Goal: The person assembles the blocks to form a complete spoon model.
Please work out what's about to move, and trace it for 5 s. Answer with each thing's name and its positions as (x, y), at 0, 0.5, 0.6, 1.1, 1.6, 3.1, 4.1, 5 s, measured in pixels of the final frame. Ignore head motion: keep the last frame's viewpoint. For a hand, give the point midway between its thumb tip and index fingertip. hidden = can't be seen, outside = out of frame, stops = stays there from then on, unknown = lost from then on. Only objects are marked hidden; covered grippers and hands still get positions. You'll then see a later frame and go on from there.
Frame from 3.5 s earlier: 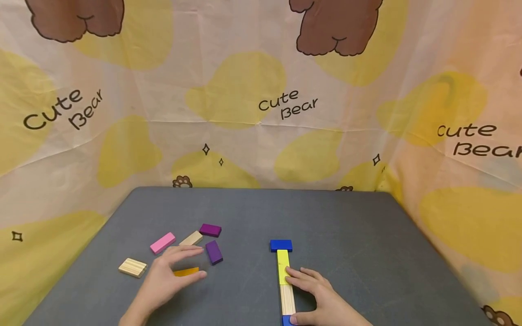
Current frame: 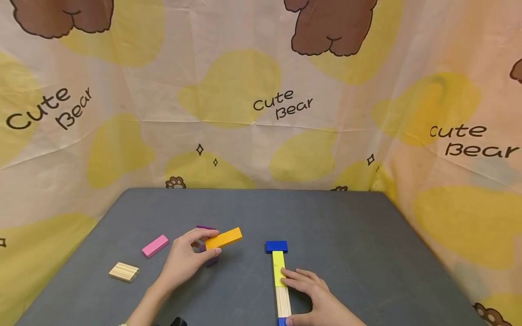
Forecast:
orange rectangular block: (223, 239) (253, 230) (258, 227) (277, 228) (275, 236) stops
left hand: (216, 243) (247, 233) (251, 230) (269, 229) (265, 233) (265, 232) (237, 235) (205, 255)

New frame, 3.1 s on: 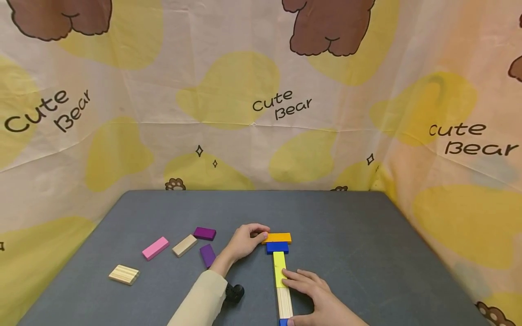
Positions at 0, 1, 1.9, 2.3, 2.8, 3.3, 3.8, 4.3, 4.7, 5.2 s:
violet rectangular block: (208, 255) hidden (210, 254) (210, 254) (211, 254) (218, 248) (248, 242) (284, 223) (284, 220) (286, 224)
left hand: (265, 233) (237, 236) (205, 256) (205, 256) (207, 254) (214, 250) (243, 244) (279, 224) stops

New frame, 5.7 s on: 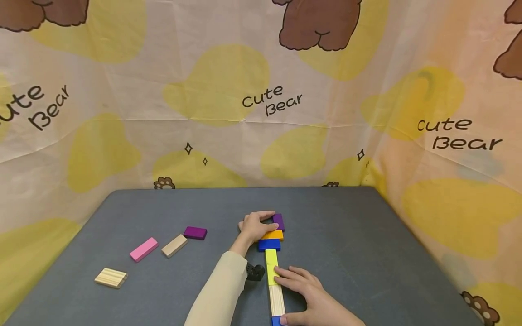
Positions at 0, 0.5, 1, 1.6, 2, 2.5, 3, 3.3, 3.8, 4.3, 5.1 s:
left hand: (272, 219) (270, 215) (255, 212) (218, 222) (154, 230) (103, 263) (107, 271) stops

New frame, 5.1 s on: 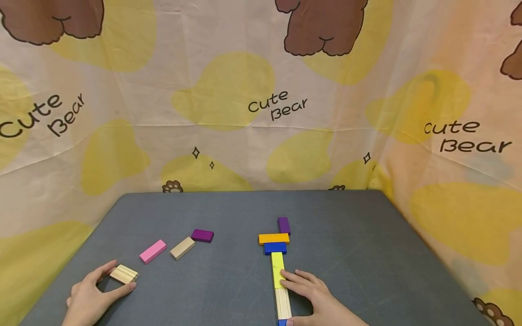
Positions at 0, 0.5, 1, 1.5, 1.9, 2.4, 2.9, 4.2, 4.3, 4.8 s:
wide striped wooden block: (124, 274) (125, 273) (123, 269) (124, 266) (124, 266) (128, 264) (140, 259) (245, 228) (249, 225) (258, 221)
left hand: (120, 272) (121, 269) (119, 267) (119, 265) (119, 264) (123, 263) (137, 259) (240, 229) (244, 225) (254, 221)

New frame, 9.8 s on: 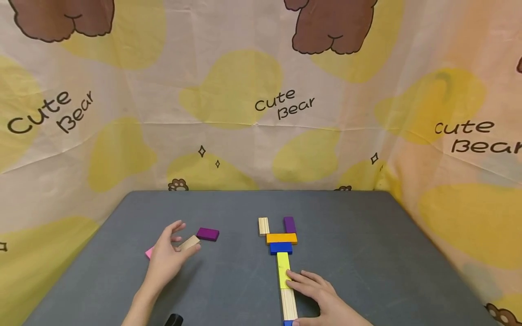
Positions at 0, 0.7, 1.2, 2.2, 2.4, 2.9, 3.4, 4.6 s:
plain beige wooden block: (188, 244) (188, 244) (187, 244) (181, 242) (178, 238) (195, 235) (260, 228) (278, 228)
left hand: (187, 233) (175, 248) (178, 249) (170, 246) (168, 243) (184, 240) (249, 228) (269, 225)

